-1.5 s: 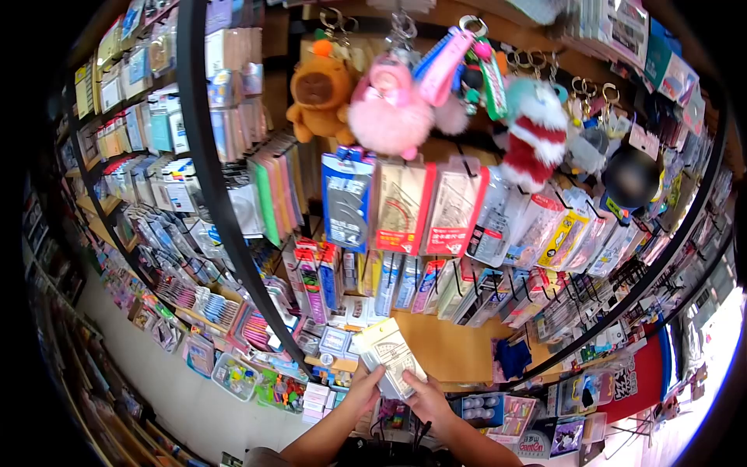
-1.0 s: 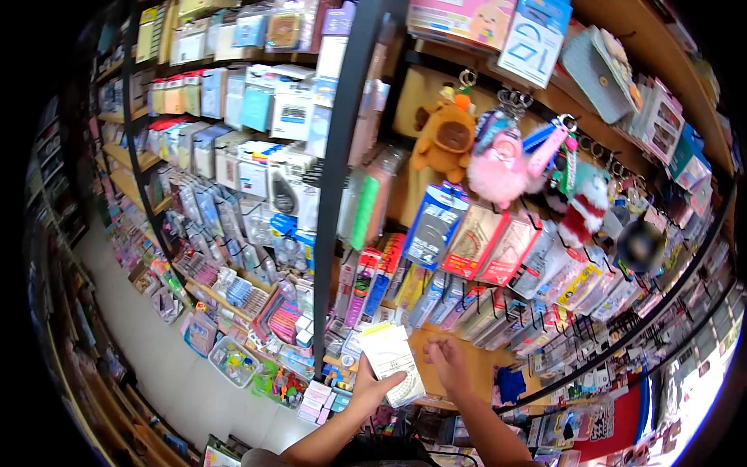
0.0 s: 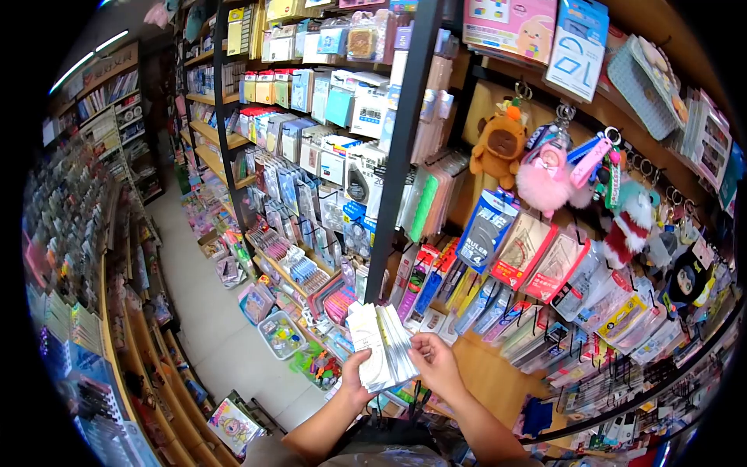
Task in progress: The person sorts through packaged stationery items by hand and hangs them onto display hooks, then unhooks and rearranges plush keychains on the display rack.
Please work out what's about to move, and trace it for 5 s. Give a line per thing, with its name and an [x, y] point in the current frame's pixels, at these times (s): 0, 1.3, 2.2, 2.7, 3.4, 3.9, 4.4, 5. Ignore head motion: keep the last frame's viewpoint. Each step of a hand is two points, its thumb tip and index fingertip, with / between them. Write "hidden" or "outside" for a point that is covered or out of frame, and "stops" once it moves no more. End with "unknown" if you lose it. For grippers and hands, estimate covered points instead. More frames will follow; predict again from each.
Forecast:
stack of assorted packaged protractors: [381, 346] [345, 319] [347, 304] [386, 328] [385, 330] [364, 320] [372, 322] [374, 323]
left hand: [368, 352]/[385, 340] [311, 306]/[346, 302] [347, 311]/[357, 302] [390, 327]/[396, 320] [387, 337]/[398, 330] [366, 316]/[378, 315] [366, 322]/[379, 321] [360, 319]/[380, 322]
right hand: [409, 351]/[412, 343] [360, 331]/[369, 314] [354, 310]/[372, 295] [414, 325]/[421, 310] [387, 324]/[405, 305] [382, 311]/[392, 305] [388, 320]/[384, 319] [416, 322]/[416, 320]

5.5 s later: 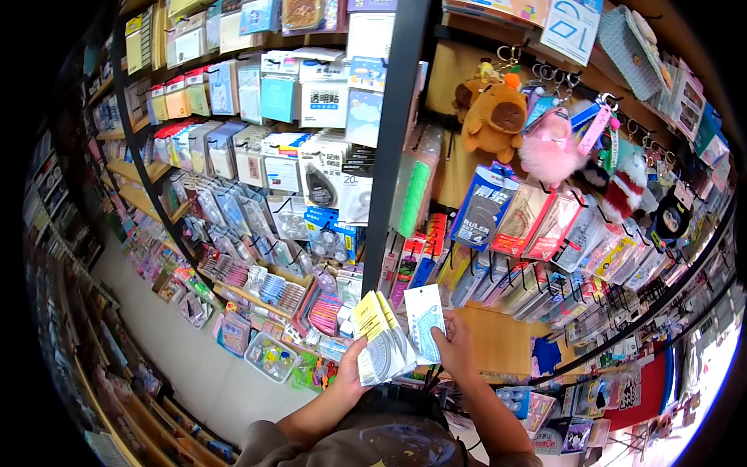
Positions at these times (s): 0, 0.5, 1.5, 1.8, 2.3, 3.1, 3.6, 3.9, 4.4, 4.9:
stack of assorted packaged protractors: [382, 340] [387, 337] [389, 339] [386, 343] [392, 351] [391, 341] [394, 341] [394, 343] [395, 344] [383, 343]
yellow-topped protractor packs: hidden hidden hidden [415, 309] [384, 312] [434, 301] [425, 293] [417, 307] [418, 312] [441, 259]
left hand: [366, 338]/[382, 329] [370, 337]/[383, 328] [385, 340]/[391, 329] [385, 340]/[394, 331] [397, 347]/[398, 331] [396, 343]/[392, 323] [398, 339]/[397, 323] [398, 341]/[398, 326] [398, 343]/[397, 326] [383, 343]/[387, 332]
right hand: [432, 330]/[436, 317] [421, 332]/[426, 316] [404, 339]/[415, 335] [425, 330]/[431, 321] [408, 337]/[405, 309] [438, 319]/[446, 291] [413, 312]/[430, 288] [408, 321]/[426, 299] [409, 324]/[424, 299] [434, 277]/[446, 252]

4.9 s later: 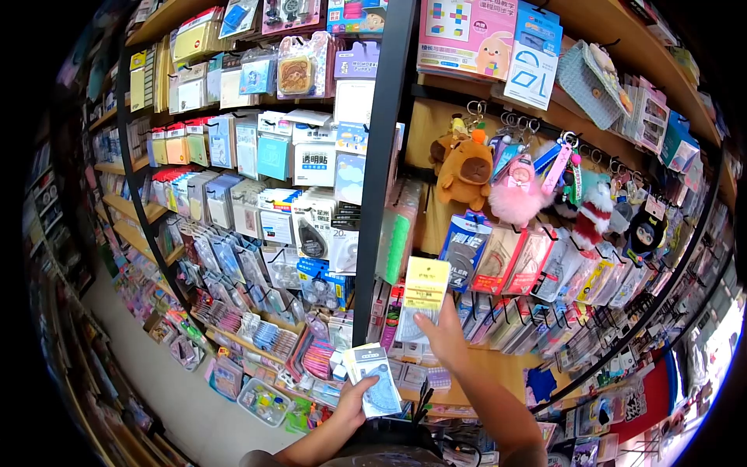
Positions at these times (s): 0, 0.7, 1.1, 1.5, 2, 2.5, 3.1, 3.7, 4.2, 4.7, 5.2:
stack of assorted packaged protractors: [375, 379] [362, 383] [362, 385] [361, 386] [356, 387] stops
yellow-topped protractor packs: [423, 300] [422, 244] [424, 244] [426, 242] [437, 236] [425, 235] [426, 234] [423, 233] [423, 229] stops
left hand: [374, 380]/[378, 370] [362, 383]/[365, 373] [364, 386]/[363, 374] [362, 387]/[363, 375] [357, 387]/[360, 377] stops
right hand: [417, 316]/[427, 294] [417, 256]/[421, 239] [418, 255]/[423, 240] [421, 251]/[428, 239] [436, 248]/[447, 238] [424, 237]/[436, 236] [431, 209]/[445, 215] [427, 206]/[420, 210] [431, 201]/[427, 207] [429, 222]/[424, 222] [433, 216]/[427, 215]

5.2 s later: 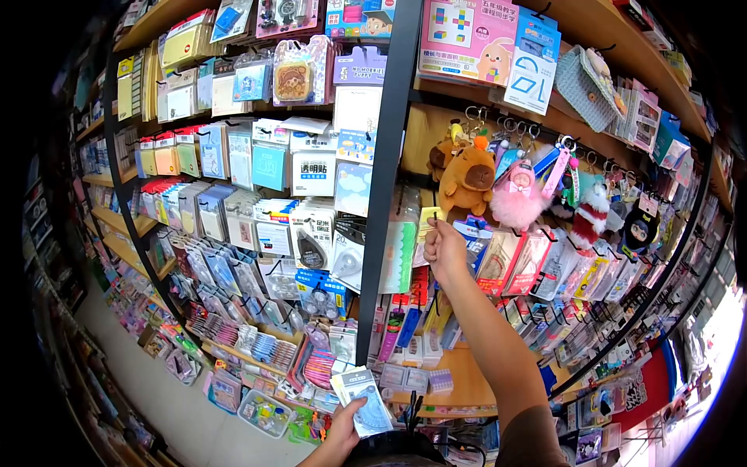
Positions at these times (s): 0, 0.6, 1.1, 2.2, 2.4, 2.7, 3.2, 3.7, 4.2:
stack of assorted packaged protractors: [364, 400] [365, 401] [364, 400] [363, 397] [358, 390] [363, 384] [371, 388] [360, 387] [367, 393]
left hand: [363, 401]/[367, 393] [364, 401]/[367, 392] [364, 400]/[366, 391] [362, 398]/[369, 390] [360, 391]/[364, 381] [360, 382]/[365, 373] [367, 390]/[366, 379] [346, 386]/[370, 373] [361, 393]/[370, 383]
right hand: [436, 223]/[430, 222] [438, 208]/[434, 215] [437, 209]/[433, 217] [425, 224]/[429, 214] [421, 271]/[426, 259] [369, 396]/[381, 369] [384, 394]/[391, 374] [407, 372]/[417, 339] [391, 387]/[393, 373]

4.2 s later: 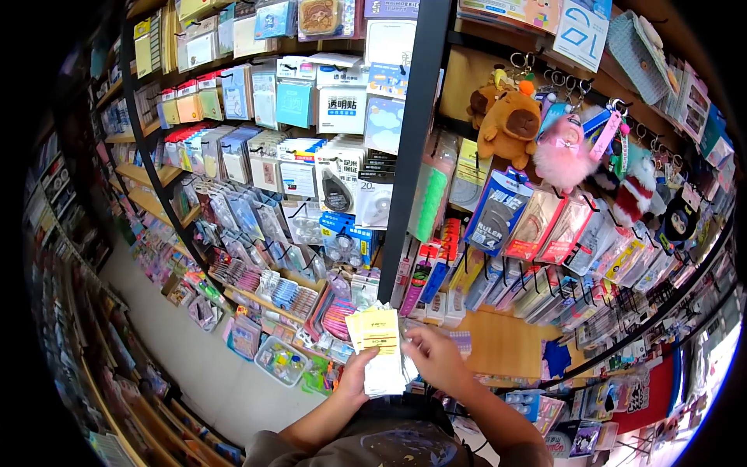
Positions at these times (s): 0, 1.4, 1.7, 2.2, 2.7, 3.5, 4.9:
stack of assorted packaged protractors: [381, 351] [383, 353] [391, 362] [395, 357] [401, 362] [398, 364] [373, 340]
yellow-topped protractor packs: hidden hidden [381, 334] [423, 316] [419, 323] [372, 325] [409, 339]
left hand: [374, 350]/[386, 340] [369, 341]/[389, 337] [401, 359]/[394, 339] [403, 361]/[401, 343] [409, 360]/[404, 341] [406, 356]/[400, 337] [383, 338]/[375, 324]
right hand: [406, 347]/[411, 332] [400, 361]/[403, 336] [408, 357]/[401, 336] [419, 331]/[427, 308] [408, 340]/[415, 315] [403, 343]/[405, 326] [408, 358]/[417, 336]

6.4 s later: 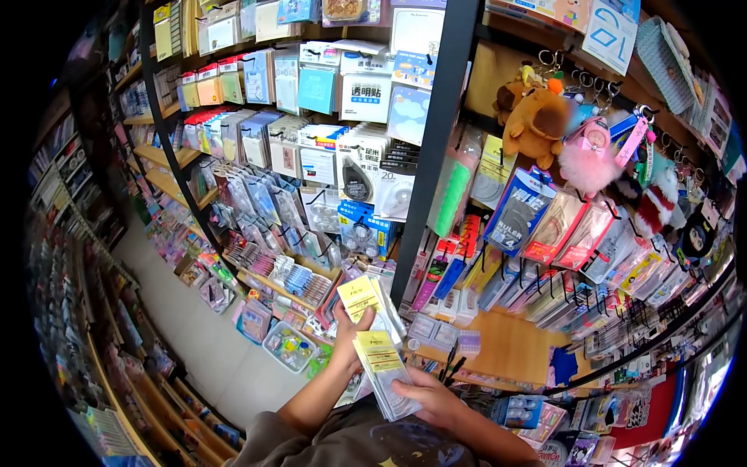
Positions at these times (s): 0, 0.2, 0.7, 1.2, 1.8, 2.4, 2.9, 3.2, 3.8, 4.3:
stack of assorted packaged protractors: [369, 309] [376, 301] [377, 308] [385, 316] [404, 355] [409, 351] [408, 357] [401, 353] [402, 354] [403, 339]
yellow-topped protractor packs: [386, 374] [383, 381] [389, 387] [410, 372] [434, 321] [441, 323] [447, 322] [408, 308] [397, 316] [444, 300]
left hand: [372, 309]/[350, 296] [381, 308]/[355, 285] [389, 323]/[358, 280] [393, 316]/[368, 292] [400, 334]/[387, 306] [414, 345]/[392, 305] [411, 347]/[400, 311] [397, 330]/[385, 301] [407, 336]/[396, 313] [409, 337]/[401, 309]
right hand: [395, 385]/[384, 370] [392, 392]/[378, 375] [394, 394]/[380, 380] [412, 384]/[401, 368] [422, 336]/[440, 310] [426, 339]/[444, 317] [431, 337]/[450, 318] [420, 339]/[433, 310] [416, 336]/[424, 314] [439, 316]/[447, 295]

